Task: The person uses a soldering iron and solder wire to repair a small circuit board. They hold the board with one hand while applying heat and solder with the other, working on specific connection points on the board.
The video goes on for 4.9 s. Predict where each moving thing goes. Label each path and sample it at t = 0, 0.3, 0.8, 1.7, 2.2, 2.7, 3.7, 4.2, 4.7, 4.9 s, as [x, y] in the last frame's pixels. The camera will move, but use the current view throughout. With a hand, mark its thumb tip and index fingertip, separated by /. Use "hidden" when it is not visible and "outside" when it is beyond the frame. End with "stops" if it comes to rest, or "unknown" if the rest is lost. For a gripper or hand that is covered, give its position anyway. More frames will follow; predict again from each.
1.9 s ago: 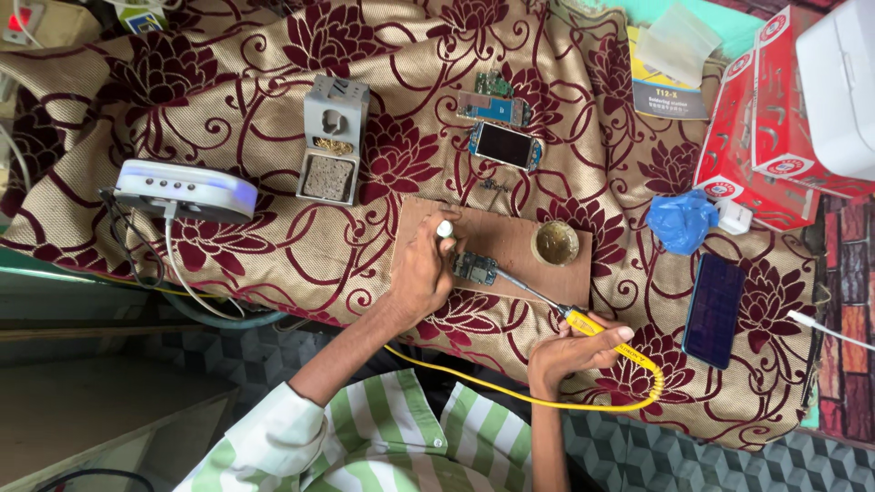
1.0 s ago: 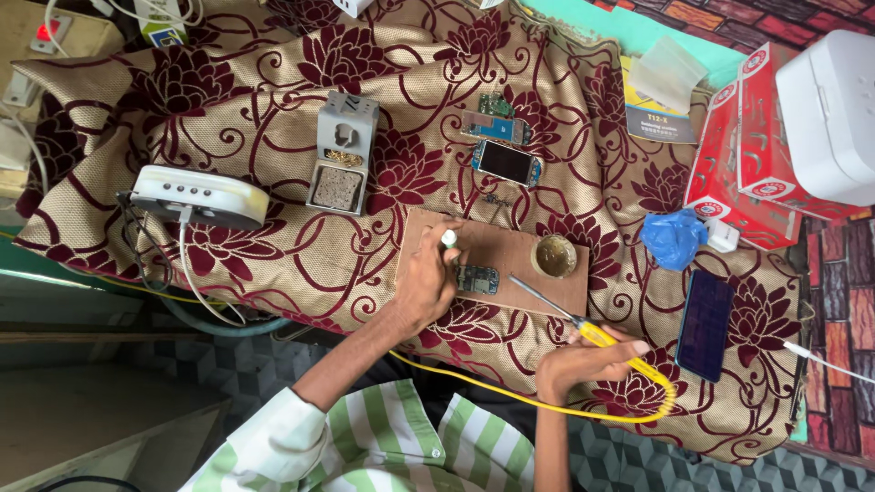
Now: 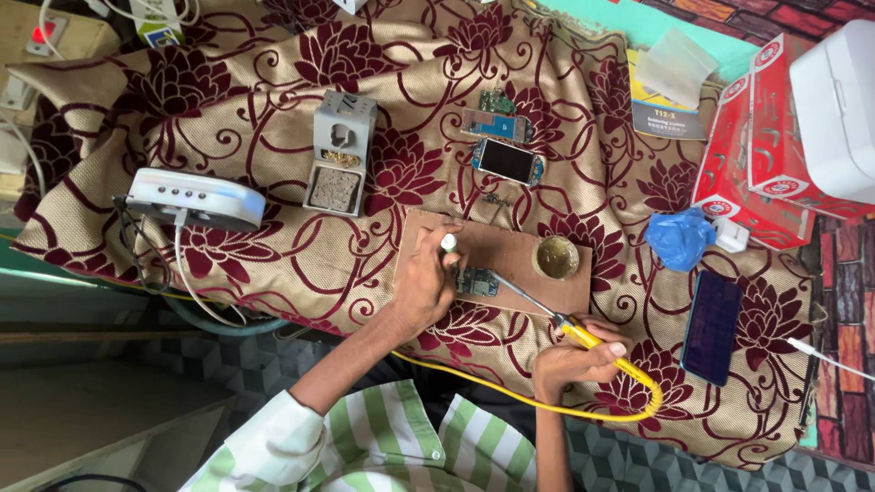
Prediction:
yellow soldering iron: [570, 328] [579, 320] [563, 294] [555, 282] [553, 277] [565, 287] [531, 265] [532, 260] [535, 273] [539, 289]
green screwdriver with white cap: [448, 250] [452, 248] [458, 246] [459, 244] [458, 244] [456, 243] [459, 241] [455, 239] stops
left hand: [439, 262]/[456, 226] [442, 269]/[455, 224] [449, 269]/[460, 221] [450, 269]/[462, 219] [451, 268]/[459, 221] [452, 264]/[459, 219] [449, 265]/[460, 219] [444, 257]/[459, 219] [452, 249]/[457, 220] [449, 248]/[458, 226]
right hand: [622, 352]/[592, 339] [640, 336]/[607, 324] [622, 292]/[588, 293] [599, 264]/[574, 274] [594, 255]/[569, 271] [620, 277]/[592, 282] [547, 242]/[556, 266] [540, 231]/[553, 249] [544, 266]/[549, 263] [554, 275]/[552, 289]

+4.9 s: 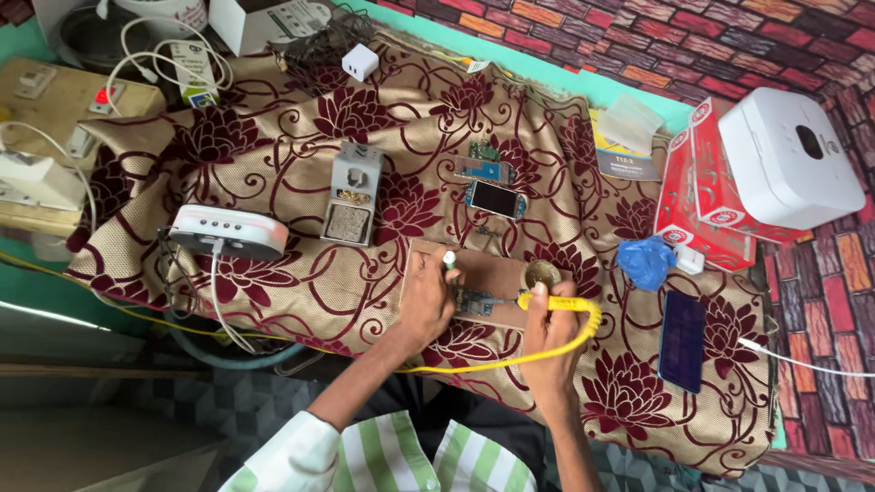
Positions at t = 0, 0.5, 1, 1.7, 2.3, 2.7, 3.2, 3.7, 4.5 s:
yellow soldering iron: [526, 301] [535, 313] [526, 295] [617, 354] [578, 315] [618, 331] [575, 343] [566, 342] [552, 307]
right hand: [537, 287]/[537, 301] [539, 305]/[544, 319] [534, 274]/[538, 301] [657, 375]/[629, 365] [596, 314]/[591, 322] [663, 343]/[623, 336] [622, 350]/[584, 350] [607, 342]/[575, 346] [578, 290]/[569, 306]

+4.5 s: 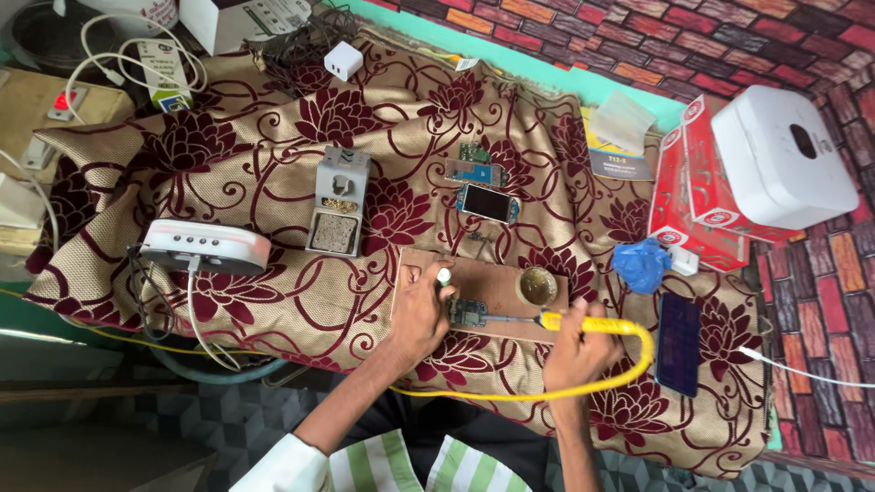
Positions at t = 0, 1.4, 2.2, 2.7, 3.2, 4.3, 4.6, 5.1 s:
yellow soldering iron: [551, 321] [575, 349] [558, 346] [555, 346] [551, 353] [561, 358] stops
left hand: [439, 296]/[448, 262] [431, 297]/[446, 267] [431, 297]/[443, 264] [428, 297]/[443, 268] [429, 305]/[444, 271] [445, 296]/[447, 285] stops
right hand: [578, 304]/[568, 319] [608, 345]/[592, 351] [585, 353]/[583, 358] [581, 338]/[570, 359] [590, 355]/[559, 365] [608, 369]/[572, 362] [613, 372]/[576, 365] [609, 359]/[572, 357]

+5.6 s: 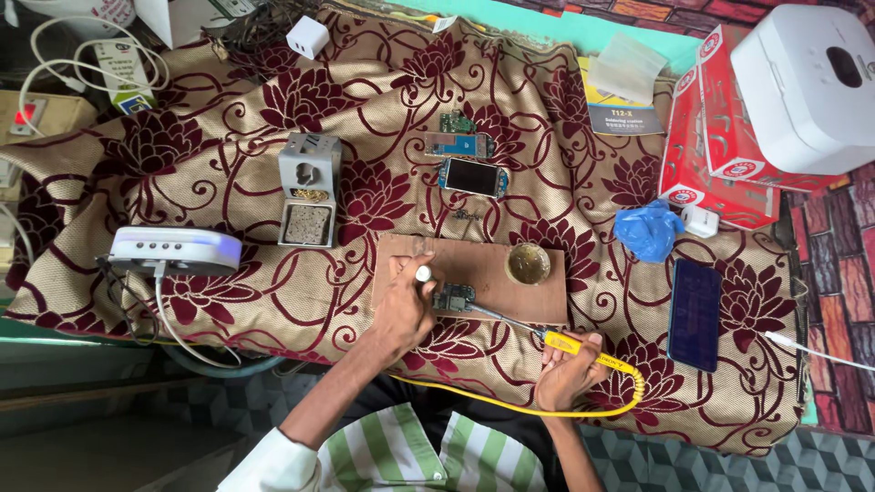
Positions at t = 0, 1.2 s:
left hand: [430, 285]/[434, 262] [419, 285]/[421, 245]

